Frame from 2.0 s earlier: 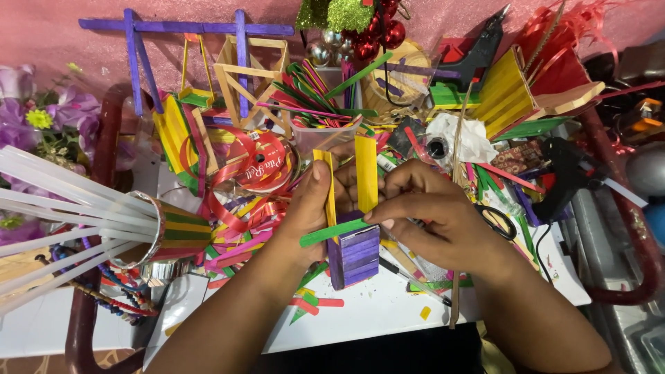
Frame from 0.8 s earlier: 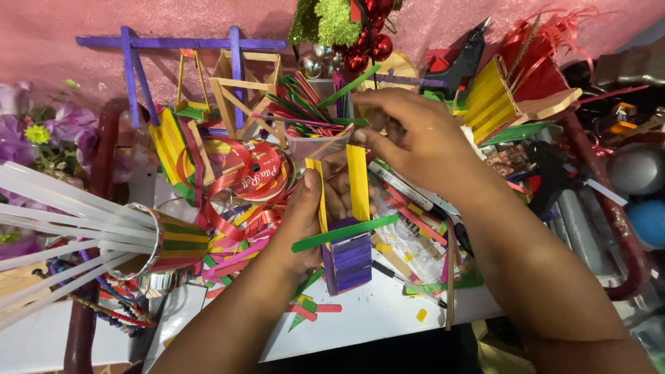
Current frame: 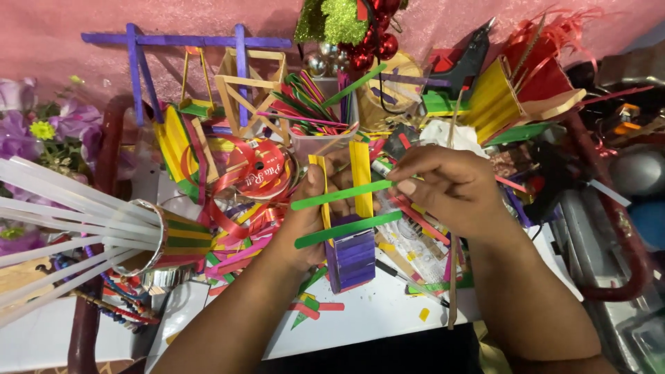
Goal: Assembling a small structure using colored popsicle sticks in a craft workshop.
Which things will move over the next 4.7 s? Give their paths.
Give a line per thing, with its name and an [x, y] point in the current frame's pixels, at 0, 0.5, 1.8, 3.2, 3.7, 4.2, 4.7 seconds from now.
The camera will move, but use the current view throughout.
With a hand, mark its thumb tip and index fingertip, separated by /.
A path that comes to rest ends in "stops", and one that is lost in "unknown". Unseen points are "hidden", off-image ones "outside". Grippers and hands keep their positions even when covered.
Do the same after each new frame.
green popsicle stick: [345, 193] [340, 215] stops
left hand: [311, 167]/[359, 156] [309, 166]/[354, 146] [307, 167]/[345, 143] [305, 164]/[351, 150] stops
right hand: [403, 183]/[393, 176] [388, 202]/[381, 195] [374, 209]/[360, 209] [378, 212]/[371, 186] [376, 209]/[360, 198] [370, 210]/[348, 204] [371, 211]/[347, 201]

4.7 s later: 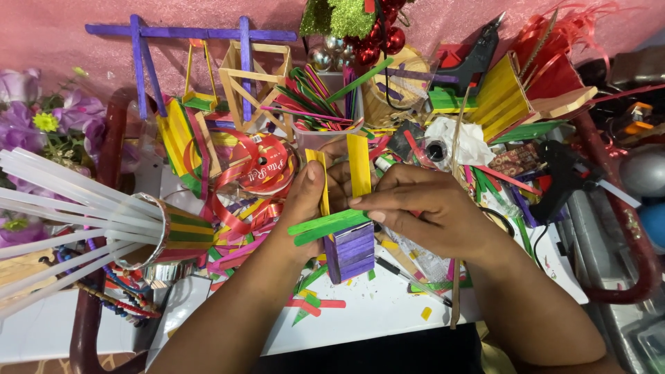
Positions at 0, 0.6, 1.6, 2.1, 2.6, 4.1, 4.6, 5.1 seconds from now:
green popsicle stick: [359, 80] [359, 80] [362, 80] [375, 86] [335, 195] [338, 206] stops
right hand: [375, 210]/[351, 200] [394, 208]/[374, 176] [379, 75]/[378, 78] [420, 83]/[421, 69] [378, 188]/[362, 184] [357, 211]/[347, 199] [380, 200]/[355, 187] [375, 207]/[353, 195]

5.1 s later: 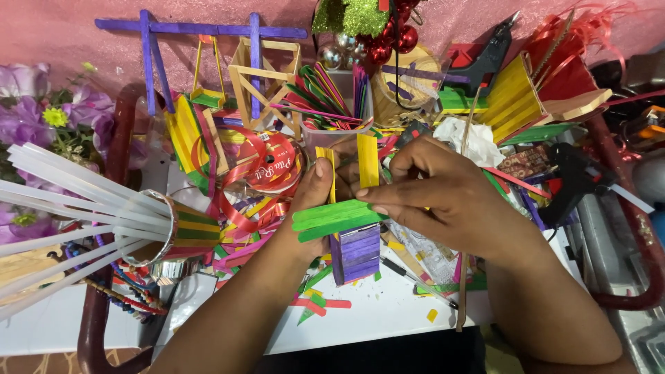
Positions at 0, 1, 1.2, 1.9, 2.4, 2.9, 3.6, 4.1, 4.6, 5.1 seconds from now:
purple and yellow popsicle stick structure: [353, 214] [337, 189] [355, 178] [404, 175] [405, 188] [401, 192] [400, 195] [404, 191] [396, 180] [389, 177]
green popsicle stick: [351, 222] [338, 188] [355, 176] [413, 167] [408, 183] [407, 187] [404, 193] [407, 188] [398, 175] [387, 174]
green popsicle stick: [349, 215] [330, 181] [345, 170] [402, 168] [396, 186] [397, 187] [397, 192] [393, 191] [382, 176] [372, 171]
green popsicle stick: [349, 207] [321, 172] [334, 163] [386, 170] [380, 187] [390, 188] [385, 192] [378, 190] [369, 175] [360, 172]
left hand: [320, 164]/[361, 148] [267, 152]/[314, 120] [282, 151]/[307, 120] [363, 217]/[351, 155] [383, 242]/[373, 175] [383, 238]/[377, 179] [382, 220]/[391, 181] [313, 214]/[359, 165] [364, 236]/[362, 189] [374, 203]/[385, 191]
right hand: [385, 208]/[364, 196] [370, 262]/[393, 207] [401, 237]/[411, 184] [487, 168]/[467, 141] [483, 175]/[461, 147] [479, 180]/[455, 151] [473, 187]/[450, 157] [481, 183]/[458, 149] [474, 181]/[456, 145] [449, 192]/[440, 152]

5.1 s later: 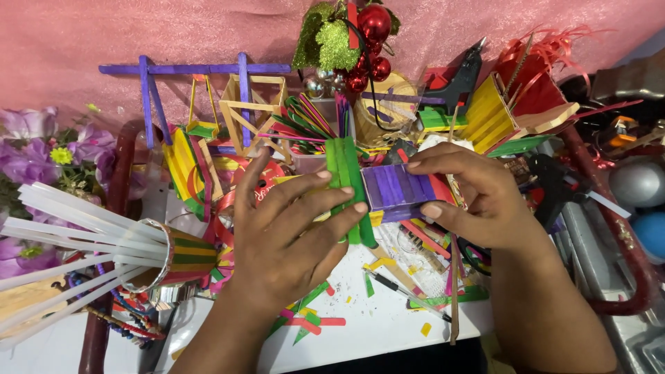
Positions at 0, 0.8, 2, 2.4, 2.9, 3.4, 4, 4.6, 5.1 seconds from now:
green popsicle stick: [362, 194] [358, 195] [359, 197] [363, 199] [365, 203] [365, 203] [363, 202] [375, 197] [370, 201]
green popsicle stick: [348, 192] [343, 195] [353, 194] [358, 197] [357, 203] [359, 203] [358, 202] [368, 199] [363, 203]
green popsicle stick: [337, 193] [330, 200] [331, 186] [334, 185] [332, 203] [334, 202] [334, 202] [342, 198] [354, 202]
left hand: [351, 221]/[360, 210] [348, 223]/[358, 217] [362, 222]/[364, 222] [365, 228]/[362, 223] [365, 230]/[363, 226] [367, 236]/[363, 226] [365, 242]/[365, 218] [343, 236]/[344, 209] [359, 236]/[352, 214]
right hand: [426, 207]/[415, 171] [424, 208]/[413, 173] [423, 210]/[414, 174] [425, 210]/[418, 174] [432, 210]/[416, 173] [434, 209]/[420, 171] [433, 209]/[418, 170] [441, 208]/[428, 171] [437, 212]/[426, 174]

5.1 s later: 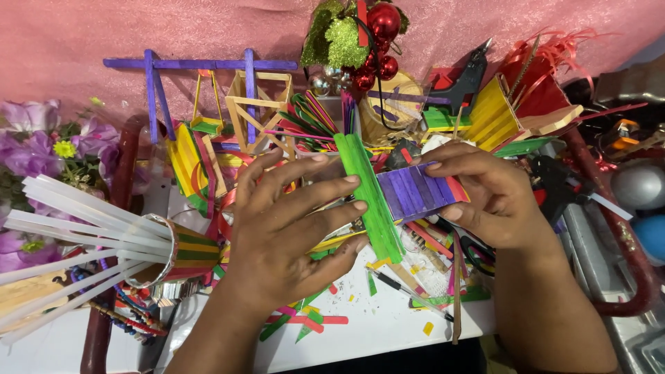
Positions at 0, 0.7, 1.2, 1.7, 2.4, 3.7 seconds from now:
purple and yellow popsicle stick structure: [380, 204] [383, 208] [403, 245] [403, 251] [398, 250] [380, 224]
green popsicle stick: [379, 197] [384, 197] [400, 235] [403, 243] [391, 245] [370, 222]
green popsicle stick: [372, 199] [379, 199] [396, 240] [399, 248] [387, 246] [365, 223]
green popsicle stick: [364, 198] [372, 202] [389, 245] [392, 253] [381, 248] [359, 225]
left hand: [368, 233]/[362, 210] [365, 256]/[370, 206] [369, 256]/[392, 245] [381, 258]/[389, 251] [380, 246]/[379, 241] [365, 217]/[374, 228]
right hand: [445, 210]/[434, 172] [450, 179]/[425, 159] [443, 187]/[415, 183] [442, 193]/[414, 189] [439, 195]/[412, 189] [444, 202]/[423, 178]

